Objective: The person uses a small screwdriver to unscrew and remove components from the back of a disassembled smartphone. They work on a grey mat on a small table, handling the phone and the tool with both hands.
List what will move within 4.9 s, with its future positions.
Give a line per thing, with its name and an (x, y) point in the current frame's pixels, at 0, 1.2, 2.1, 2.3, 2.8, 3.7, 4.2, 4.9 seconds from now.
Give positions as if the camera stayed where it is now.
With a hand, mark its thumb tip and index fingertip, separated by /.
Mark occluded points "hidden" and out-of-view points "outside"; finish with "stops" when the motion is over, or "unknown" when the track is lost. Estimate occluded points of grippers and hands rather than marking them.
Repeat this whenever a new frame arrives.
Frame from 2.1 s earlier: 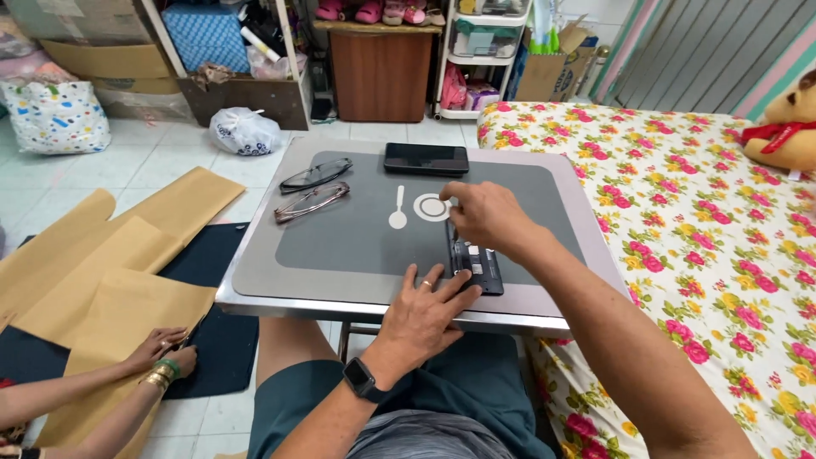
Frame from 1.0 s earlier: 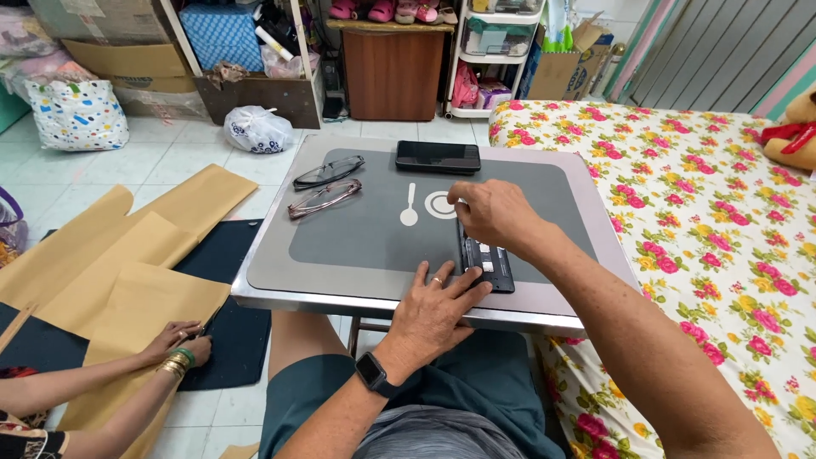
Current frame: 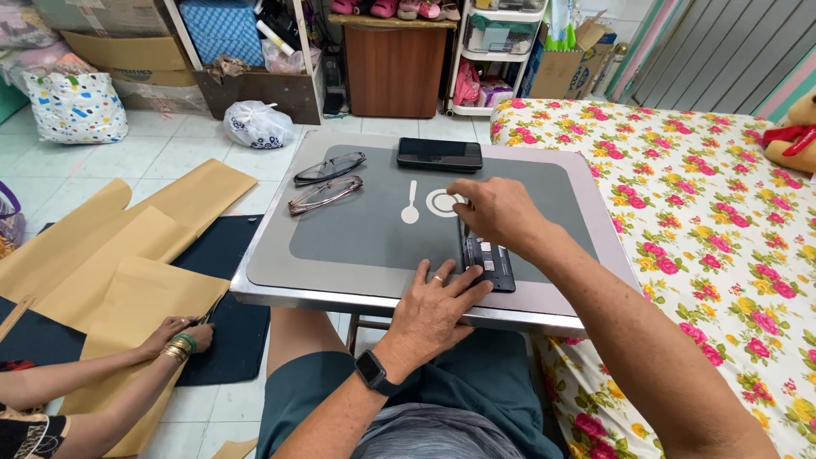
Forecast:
right hand: (461, 204)/(450, 193) (464, 206)/(459, 203) (460, 216)/(441, 208) (463, 208)/(452, 200) (438, 234)/(441, 175) (461, 216)/(442, 204) (459, 208)/(452, 199) (465, 212)/(450, 199)

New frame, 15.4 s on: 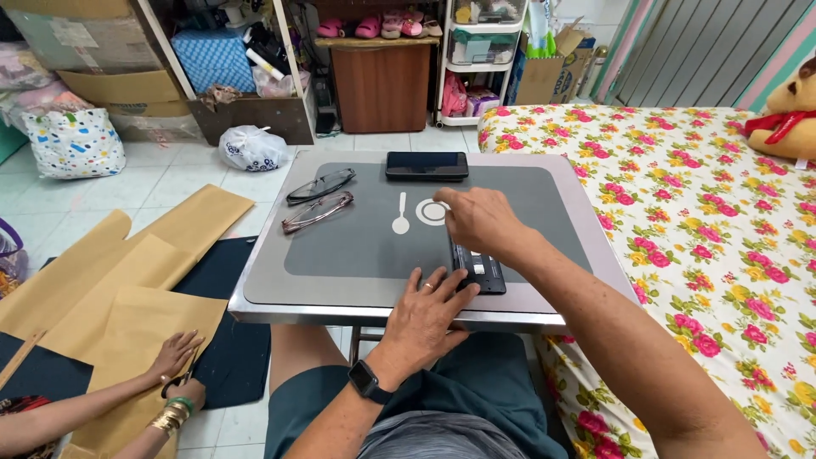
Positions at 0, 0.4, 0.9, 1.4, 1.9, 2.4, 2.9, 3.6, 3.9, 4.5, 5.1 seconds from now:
right hand: (448, 211)/(442, 203) (445, 212)/(457, 218) (451, 211)/(454, 215) (446, 215)/(453, 220) (450, 217)/(451, 221) (450, 216)/(457, 226) (447, 217)/(442, 211) (448, 208)/(440, 197) (455, 212)/(437, 191) (452, 212)/(448, 204) (454, 215)/(438, 199)

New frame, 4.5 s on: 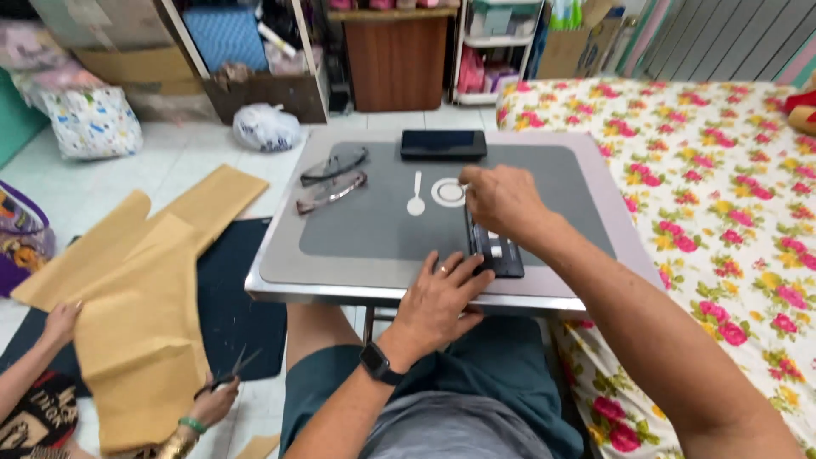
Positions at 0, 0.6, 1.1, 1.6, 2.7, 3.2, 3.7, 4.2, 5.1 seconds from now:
left hand: (479, 317)/(492, 276) (481, 318)/(494, 281) (482, 318)/(493, 281) (483, 318)/(494, 280) (483, 317)/(495, 281) (484, 318)/(494, 282) (483, 315)/(494, 281) (476, 319)/(490, 279) (439, 285)/(442, 277)
right hand: (469, 194)/(465, 185) (472, 196)/(455, 180) (471, 198)/(460, 187) (471, 202)/(458, 188) (470, 201)/(449, 193) (472, 201)/(454, 188) (471, 203)/(459, 189) (467, 202)/(456, 187) (471, 197)/(463, 180)

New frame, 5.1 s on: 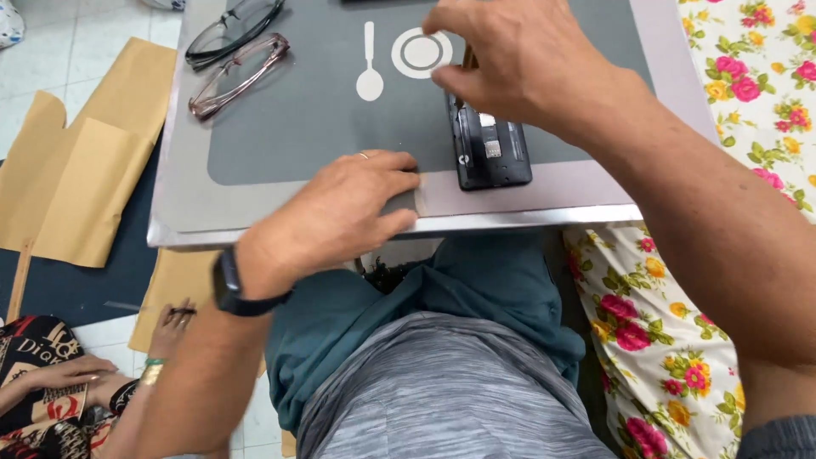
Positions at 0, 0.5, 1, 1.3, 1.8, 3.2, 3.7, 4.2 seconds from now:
small gold screwdriver: (468, 60) (462, 71) (456, 84) (458, 71) hidden hidden hidden hidden
left hand: (410, 209)/(415, 193) (423, 139)/(448, 121) (426, 126)/(457, 100) (427, 134)/(461, 114) (416, 119)/(458, 98) (421, 103)/(448, 96) (423, 110)/(450, 97) (422, 148)/(454, 121)
right hand: (448, 61)/(433, 32) (464, 98)/(425, 83) (459, 102)/(431, 99) (463, 76)/(438, 76) (462, 56)/(456, 68) unknown

